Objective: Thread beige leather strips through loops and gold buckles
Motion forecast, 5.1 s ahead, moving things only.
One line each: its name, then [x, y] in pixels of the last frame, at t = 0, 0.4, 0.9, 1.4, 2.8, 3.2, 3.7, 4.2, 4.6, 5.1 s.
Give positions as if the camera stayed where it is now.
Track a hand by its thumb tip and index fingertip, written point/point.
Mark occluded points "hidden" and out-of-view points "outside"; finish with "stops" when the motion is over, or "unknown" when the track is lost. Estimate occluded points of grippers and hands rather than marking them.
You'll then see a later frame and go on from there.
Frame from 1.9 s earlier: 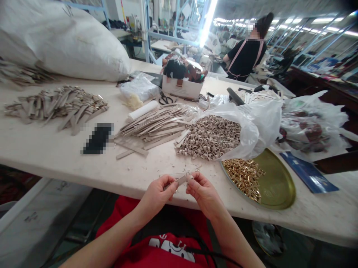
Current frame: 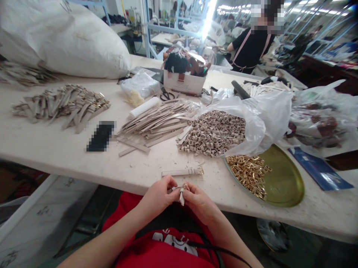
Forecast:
beige leather strip with gold buckle: [178, 189] [181, 189] [181, 201] [182, 210] [180, 210] [184, 189] [176, 165] stops
beige leather strip: [135, 145] [135, 145] [135, 145] [135, 145] [135, 145] [135, 145] [135, 145] [118, 146] [162, 204] [171, 203]
left hand: [181, 189]/[177, 191] [183, 197]/[181, 190] [184, 203]/[182, 204] [184, 210]/[184, 210] [184, 210]/[178, 223] [186, 193]/[181, 201] [151, 149]/[154, 149] [137, 146]/[139, 148] [182, 183]/[179, 184] [185, 185]/[184, 185]
right hand: [182, 192]/[184, 193] [186, 186]/[188, 183] [186, 197]/[185, 197] [186, 208]/[184, 211] [186, 207]/[182, 204] [190, 190]/[186, 187] [192, 161]/[189, 161] [204, 162]/[201, 158] [219, 158]/[216, 156] [208, 159]/[207, 157]

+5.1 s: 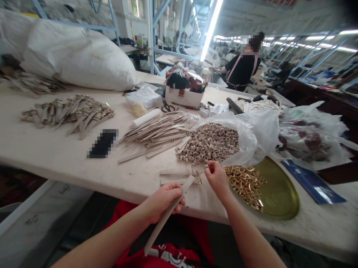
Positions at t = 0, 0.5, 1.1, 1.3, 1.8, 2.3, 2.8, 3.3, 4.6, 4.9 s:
beige leather strip: [170, 210] [171, 202] [172, 201] [180, 200] [177, 190] [184, 188] [175, 195] [174, 198] [176, 196] [181, 201]
small beige leather loop: [206, 166] [193, 172] [188, 186] [189, 192] hidden hidden hidden hidden hidden hidden
gold buckle: hidden hidden hidden hidden [233, 179] [210, 179] [192, 187] [192, 186] [178, 192] [179, 201]
left hand: [184, 192]/[182, 193] [183, 189]/[183, 191] [188, 189]/[182, 197] [192, 195]/[190, 195] [188, 187]/[187, 190] [197, 184]/[194, 188] [191, 186]/[188, 188] [181, 195]/[180, 204] [180, 197]/[177, 202] [186, 205]/[177, 210]
right hand: [206, 168]/[205, 166] [196, 173]/[193, 172] [192, 184]/[193, 182] [195, 186]/[196, 178] [228, 181]/[228, 180] [213, 178]/[209, 183] [189, 192]/[193, 196] [194, 188]/[192, 193] [184, 196]/[183, 199] [183, 200]/[187, 203]

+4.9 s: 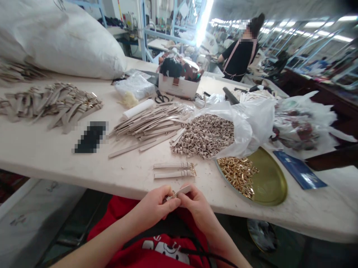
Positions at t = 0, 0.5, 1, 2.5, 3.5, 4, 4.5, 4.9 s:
beige leather strip: [175, 195] [172, 182] [175, 167] [179, 189] [170, 186] [173, 198] [173, 202] [177, 201]
gold buckle: [172, 195] [173, 181] hidden hidden [176, 187] [187, 187] [189, 198] [191, 199]
small beige leather loop: hidden [205, 158] [196, 164] [184, 187] [179, 193] [182, 197] [177, 201] [179, 202]
left hand: [180, 199]/[171, 204] [180, 185]/[177, 191] [180, 171]/[178, 178] [184, 188]/[180, 198] [175, 188]/[172, 189] [178, 200]/[174, 198] [177, 204]/[177, 202] [180, 203]/[180, 202]
right hand: [177, 194]/[181, 196] [204, 161]/[202, 162] [197, 163]/[196, 165] [186, 184]/[178, 185] [179, 187]/[176, 191] [184, 191]/[184, 195] [181, 197]/[183, 196] [184, 198]/[184, 199]

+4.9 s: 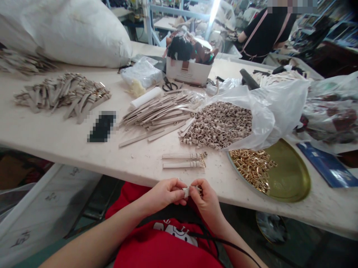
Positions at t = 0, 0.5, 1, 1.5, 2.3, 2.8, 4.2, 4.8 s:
beige leather strip: [185, 192] [185, 195] [186, 194] [177, 159] [179, 161] stops
beige leather strip: [146, 136] [146, 136] [146, 136] [146, 136] [145, 134] [172, 185] [186, 185] [182, 176]
gold buckle: [199, 190] [199, 191] [198, 190] [200, 177] [202, 160] stops
small beige leather loop: hidden hidden hidden hidden hidden [204, 152] [192, 182] hidden
left hand: [188, 194]/[188, 192] [187, 197]/[183, 200] [188, 194]/[184, 203] [165, 140]/[164, 139] [141, 137]/[140, 139] [185, 175]/[188, 177] [192, 185]/[190, 190] [190, 175]/[188, 181]
right hand: [191, 188]/[192, 189] [192, 189]/[192, 191] [190, 190]/[189, 191] [195, 155]/[195, 154] [208, 156]/[208, 152] [206, 155]/[204, 153] [193, 186]/[191, 177] [232, 152]/[232, 154]

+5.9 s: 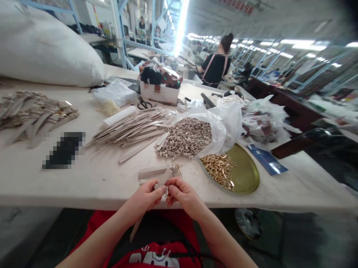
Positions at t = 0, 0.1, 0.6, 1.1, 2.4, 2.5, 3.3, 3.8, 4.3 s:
beige leather strip: [151, 196] [151, 196] [150, 196] [152, 195] [158, 202] [158, 203] [159, 199] stops
gold buckle: [167, 191] [167, 191] [166, 194] [170, 183] [163, 195] [162, 196] [164, 195] [165, 197] [163, 198]
left hand: [168, 186]/[166, 191] [169, 188]/[166, 192] [165, 192]/[164, 194] [161, 187]/[162, 195] [164, 201]/[163, 206] [163, 200]/[162, 206] [165, 195]/[162, 202] [165, 198]/[163, 206] [163, 197]/[162, 206]
right hand: [170, 187]/[166, 186] [167, 191]/[166, 188] [166, 202]/[163, 189] [172, 184]/[172, 181] [166, 197]/[163, 195] [165, 199]/[162, 199] [170, 190]/[167, 195] stops

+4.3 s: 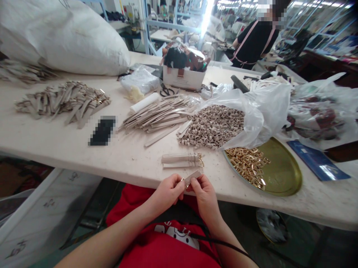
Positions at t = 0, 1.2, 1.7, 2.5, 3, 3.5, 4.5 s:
beige leather strip: [182, 184] [183, 185] [185, 180] [184, 182] [185, 186] [185, 178] [181, 176]
gold buckle: [185, 182] [186, 182] [187, 180] [191, 179] [185, 184] [187, 175] [184, 173]
left hand: [186, 181]/[184, 189] [188, 185]/[185, 192] [190, 178]/[186, 188] [191, 180]/[189, 186] [189, 186]/[185, 192] [193, 180]/[189, 178] [190, 173]/[187, 180]
right hand: [191, 178]/[190, 181] [190, 186]/[190, 186] [192, 178]/[193, 182] [195, 177]/[195, 184] [192, 186]/[193, 190] [192, 179]/[192, 182] [214, 150]/[212, 150]

